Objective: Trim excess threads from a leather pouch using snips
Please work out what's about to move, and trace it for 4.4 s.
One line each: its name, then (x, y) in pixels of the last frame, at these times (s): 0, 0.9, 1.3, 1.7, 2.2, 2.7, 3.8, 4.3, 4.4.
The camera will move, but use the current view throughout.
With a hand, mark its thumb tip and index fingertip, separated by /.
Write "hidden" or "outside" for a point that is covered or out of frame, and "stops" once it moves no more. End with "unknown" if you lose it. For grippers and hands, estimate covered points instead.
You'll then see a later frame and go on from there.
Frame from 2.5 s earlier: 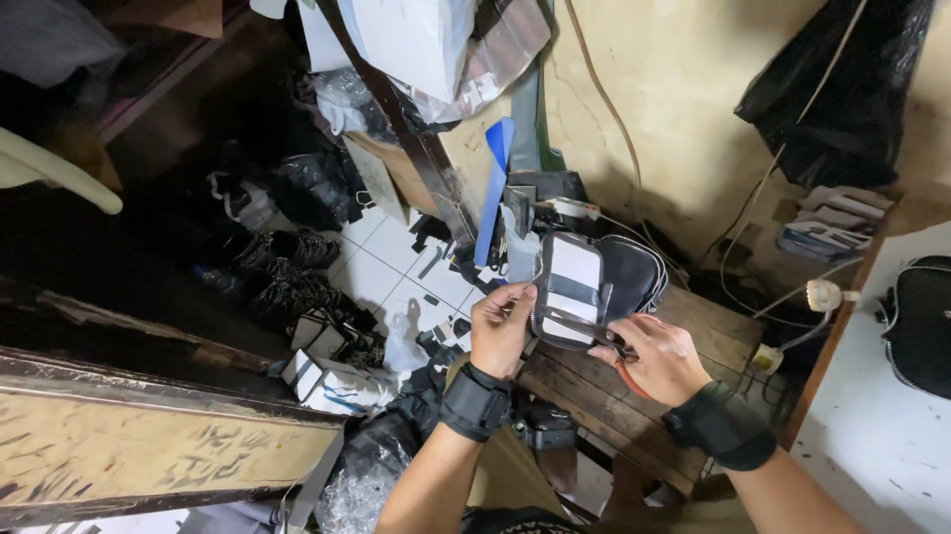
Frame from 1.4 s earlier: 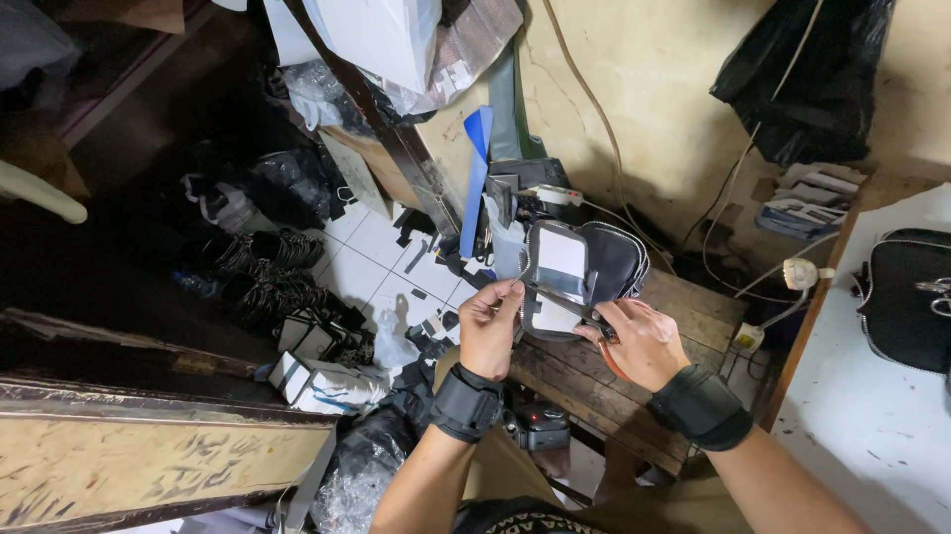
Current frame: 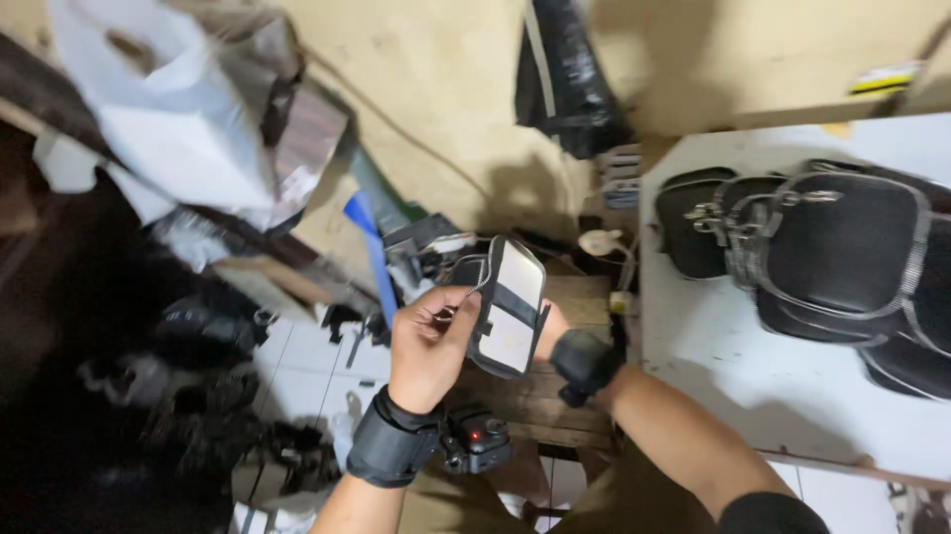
orange-handled scissors: hidden hidden hidden (524, 300) (549, 285) (549, 286) (556, 283) (537, 296) (534, 300)
black pouch panel with white backing: (508, 307) (837, 268) (928, 288) (928, 288) hidden hidden hidden hidden hidden
black pouch panel with white backing: (468, 276) (468, 276) (468, 276) (468, 276) (485, 295) (488, 295) (491, 308) (513, 325) (515, 326)
left hand: (478, 298)/(484, 296) (881, 231)/(831, 191) (744, 221)/(730, 203) (483, 265)/(484, 251) (509, 337)/(498, 323) (523, 332)/(508, 326) (443, 318)/(446, 315) (485, 321)/(490, 299) (499, 323)/(501, 304)
right hand: (516, 296)/(500, 301) (470, 330)/(485, 319) (503, 298)/(512, 298) (515, 301)/(528, 291) (543, 299)/(548, 281) (546, 302)/(550, 283) (538, 295)/(546, 281) (522, 312)/(533, 289) (522, 317)/(530, 294)

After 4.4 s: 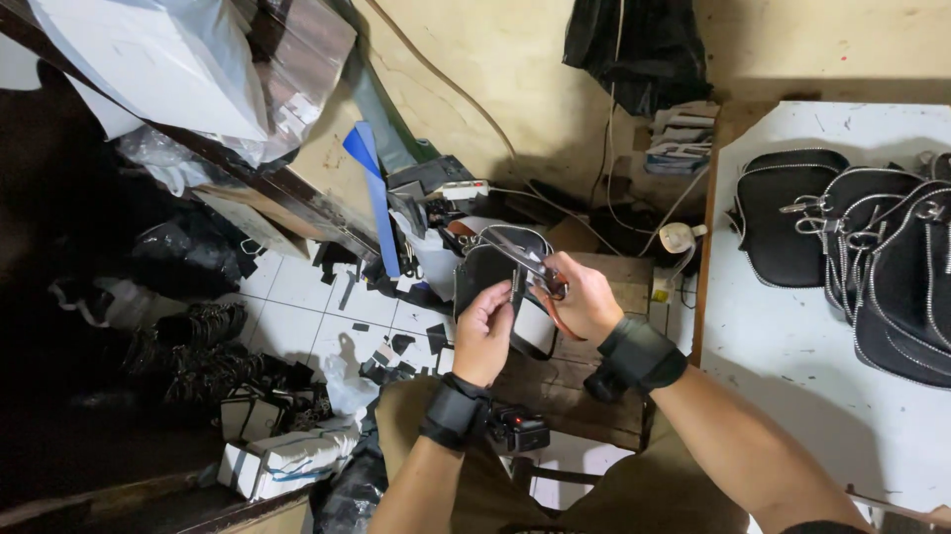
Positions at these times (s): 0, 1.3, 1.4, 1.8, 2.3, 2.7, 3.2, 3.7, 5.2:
orange-handled scissors: (545, 276) (568, 270) (559, 281) (545, 283) (552, 299) (542, 291) (550, 298) (545, 292) (540, 288)

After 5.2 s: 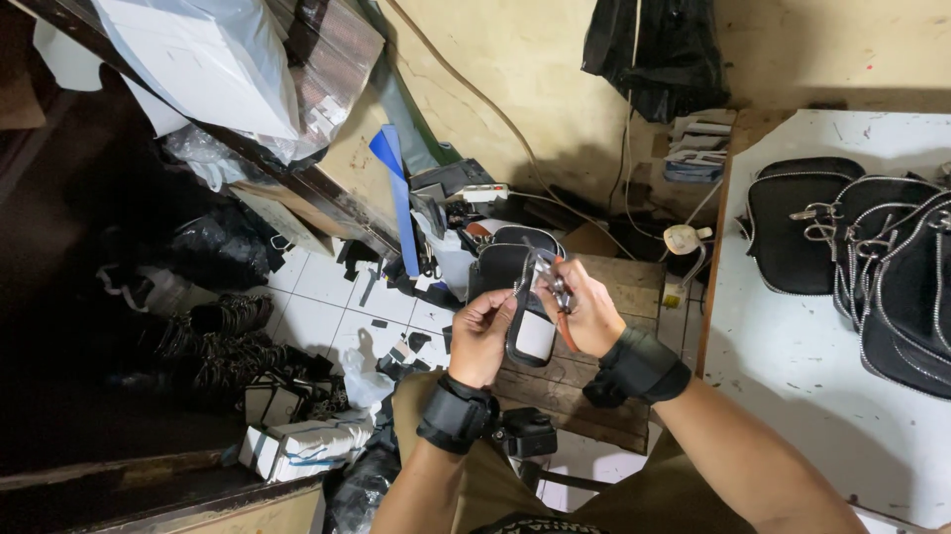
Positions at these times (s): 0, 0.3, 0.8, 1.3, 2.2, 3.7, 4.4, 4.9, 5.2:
orange-handled scissors: (556, 288) (563, 298) (556, 296) (559, 295) (568, 290) (561, 292) (575, 283) (580, 277) (580, 269)
black pouch panel with white backing: (533, 309) (532, 310) (529, 313) (531, 309) (533, 308) (532, 300) (531, 297) (523, 287) (510, 270)
left hand: (516, 298)/(520, 290) (514, 296)/(518, 289) (517, 296)/(521, 290) (513, 296)/(516, 288) (514, 295)/(517, 287) (519, 293)/(520, 282) (510, 292)/(514, 283) (488, 286)/(492, 277) (470, 286)/(475, 284)
right hand: (542, 294)/(550, 277) (537, 303)/(546, 282) (533, 306)/(538, 294) (528, 312)/(536, 293) (531, 307)/(543, 291) (531, 300)/(542, 288) (534, 298)/(550, 280) (544, 287)/(554, 276) (552, 280)/(571, 272)

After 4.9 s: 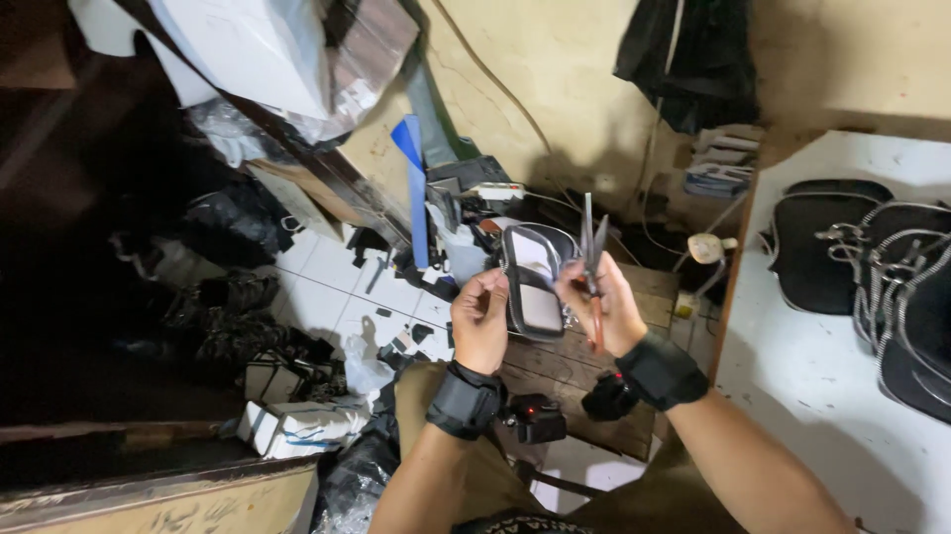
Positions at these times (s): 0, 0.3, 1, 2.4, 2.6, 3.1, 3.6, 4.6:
orange-handled scissors: (591, 277) (590, 270) (599, 269) (599, 265) (598, 269) (590, 268) (556, 297) (568, 293)
black pouch panel with white backing: (535, 283) (522, 266) (532, 274) (547, 314) (546, 318) (541, 316) (540, 329) (547, 323)
left hand: (501, 279)/(506, 271) (483, 278)/(487, 276) (485, 279)/(470, 250) (538, 300)/(536, 277) (538, 297)/(537, 285) (524, 281)/(517, 281) (541, 295)/(534, 291) (540, 304)/(549, 283)
right hand: (555, 285)/(565, 274) (562, 280)/(581, 273) (567, 280)/(581, 266) (566, 276)/(577, 262) (564, 277)/(577, 261) (562, 278)/(578, 255) (553, 305)/(555, 287) (548, 296)/(555, 281)

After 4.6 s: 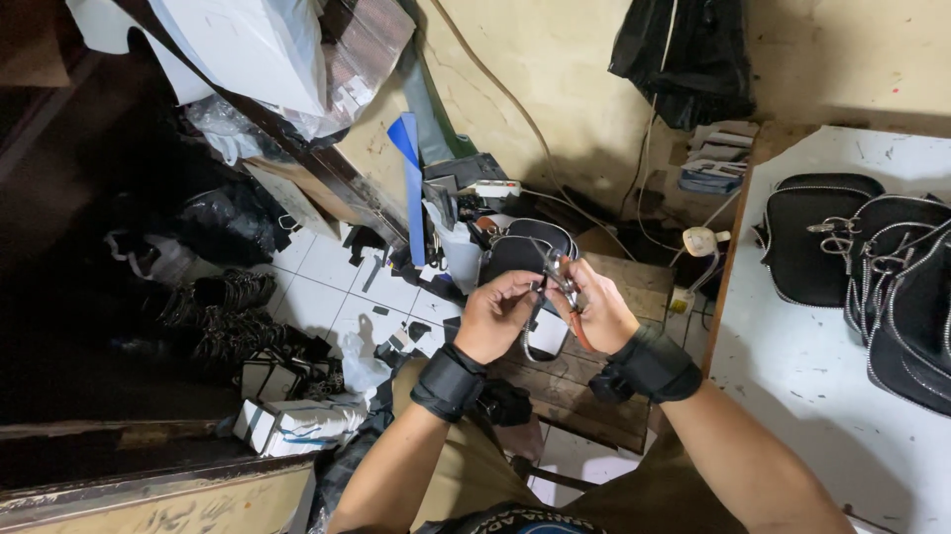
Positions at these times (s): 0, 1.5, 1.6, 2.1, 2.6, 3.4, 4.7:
orange-handled scissors: (566, 289) (581, 282) (574, 283) (579, 274) (591, 269) (597, 263) (589, 270)
black pouch panel with white backing: (545, 319) (541, 298) stops
left hand: (539, 299)/(547, 279) (526, 290)/(527, 280) (529, 293)/(531, 283) (532, 303)/(539, 296) (526, 303)/(534, 295) stops
right hand: (547, 292)/(553, 277) (546, 289)/(564, 275) (544, 289)/(560, 276) (545, 284)/(558, 273) (548, 282)/(565, 267) (559, 277)/(573, 264) (551, 280)/(566, 269)

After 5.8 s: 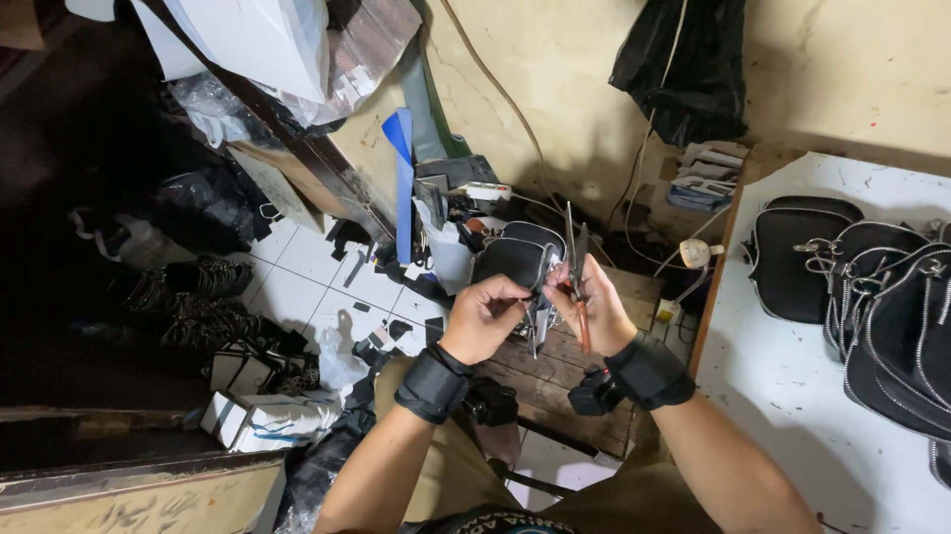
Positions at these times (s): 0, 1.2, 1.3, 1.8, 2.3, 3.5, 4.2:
orange-handled scissors: (576, 283) (593, 275) (587, 286) (555, 309) stops
black pouch panel with white backing: (541, 300) (537, 287) (529, 282) (501, 270) (502, 270) (503, 272) (512, 268)
left hand: (523, 305)/(528, 294) (510, 293)/(512, 284) (502, 289)/(503, 279) (478, 277)/(474, 267) (478, 276)/(475, 266) (479, 281)/(475, 270) (495, 278)/(494, 270)
right hand: (544, 290)/(559, 278) (564, 278)/(575, 267) (557, 288)/(570, 276) (542, 328)/(548, 331) (542, 329)/(547, 328) (539, 327)/(545, 327) (551, 312)/(544, 309)

